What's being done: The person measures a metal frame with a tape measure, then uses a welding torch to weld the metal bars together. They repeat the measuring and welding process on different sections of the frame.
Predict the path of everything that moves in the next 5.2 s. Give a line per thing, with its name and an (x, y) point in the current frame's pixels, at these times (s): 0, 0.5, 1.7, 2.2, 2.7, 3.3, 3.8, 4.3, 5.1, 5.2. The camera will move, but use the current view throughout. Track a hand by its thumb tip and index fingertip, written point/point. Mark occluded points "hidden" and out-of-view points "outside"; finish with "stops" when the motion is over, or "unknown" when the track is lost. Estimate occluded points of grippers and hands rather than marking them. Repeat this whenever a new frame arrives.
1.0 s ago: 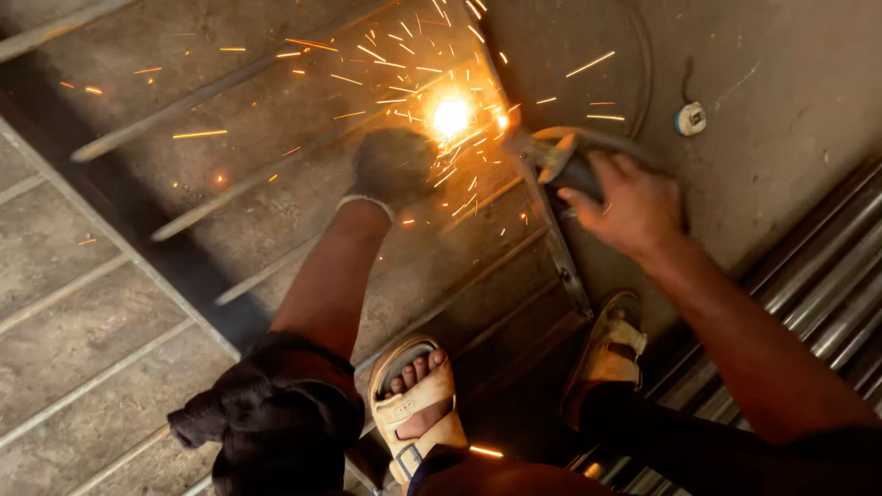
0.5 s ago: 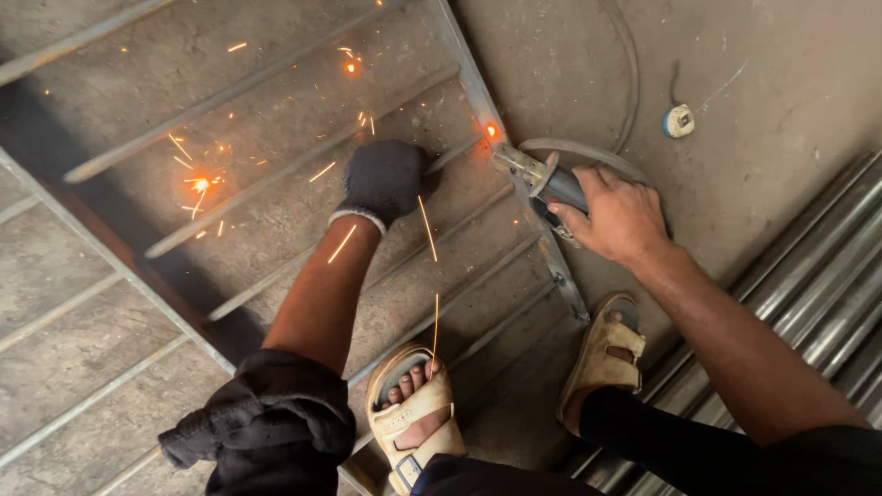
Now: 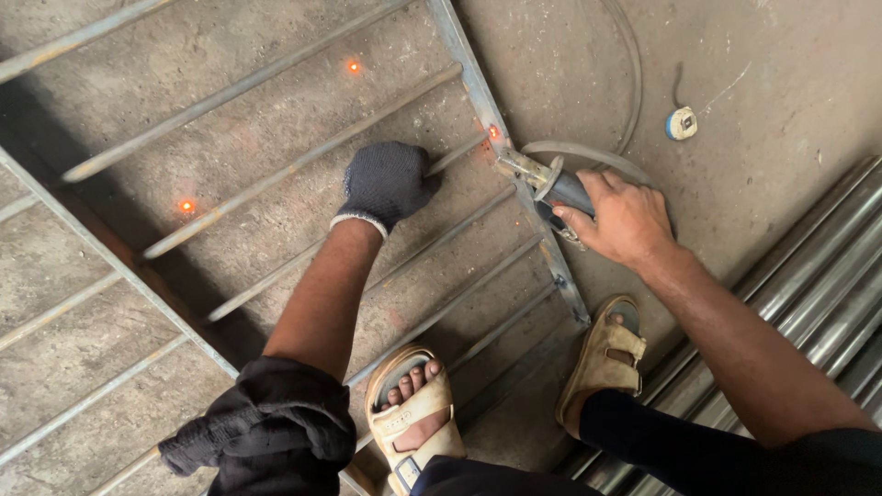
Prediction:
welding electrode holder with cable: (562, 189) (559, 194) (617, 151) (675, 136) (597, 158) (549, 178) (551, 175) (546, 177) (550, 189) (546, 186)
left hand: (436, 180)/(421, 177) (416, 197)/(386, 203) (408, 199)/(385, 192) stops
right hand: (560, 212)/(584, 173) (558, 217)/(582, 177) (606, 173)/(632, 147) (663, 146)/(695, 127) (590, 180)/(602, 146) (557, 203)/(565, 159) (549, 198)/(560, 157) (546, 200)/(560, 166) (558, 214)/(565, 170) (556, 212)/(561, 169)

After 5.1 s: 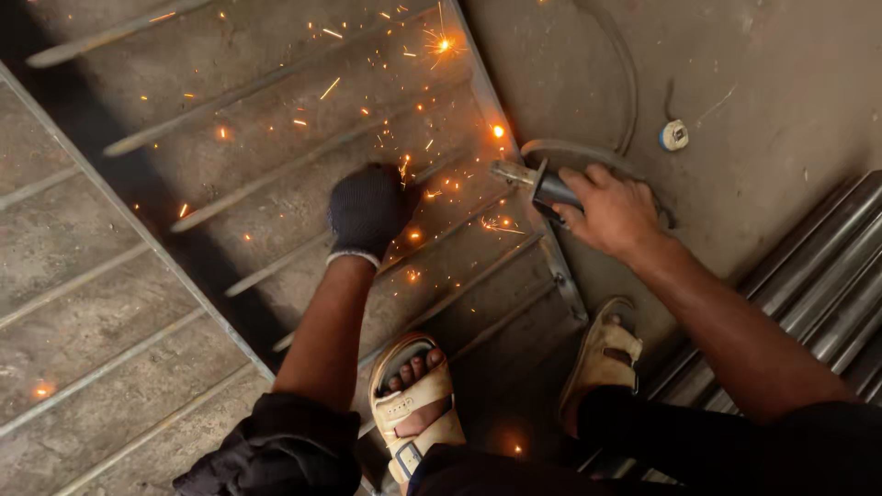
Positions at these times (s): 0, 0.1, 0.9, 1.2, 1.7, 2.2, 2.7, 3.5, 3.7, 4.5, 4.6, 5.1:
welding electrode holder with cable: (551, 189) (548, 185) (547, 174) (547, 171) (548, 174) (548, 173) (544, 166) (648, 196) (684, 201) (647, 166) (640, 175) (697, 221)
left hand: (419, 189)/(401, 186) (419, 191)/(398, 187) (416, 194)/(397, 191) (417, 193)/(395, 188) (408, 195)/(397, 189) (416, 193)/(398, 189) (407, 191)/(392, 190) (409, 192)/(394, 177) (533, 266)/(529, 250) (690, 196)/(668, 176) (669, 203)/(652, 180) (549, 309)/(507, 285)
right hand: (559, 212)/(566, 171) (557, 209)/(562, 170) (554, 198)/(559, 159) (549, 191)/(554, 154) (560, 201)/(561, 160) (559, 199)/(560, 160) (553, 195)/(556, 161) (656, 219)/(650, 185) (693, 205)/(670, 197) (621, 238)/(642, 179) (616, 234)/(659, 158) (725, 240)/(686, 199)

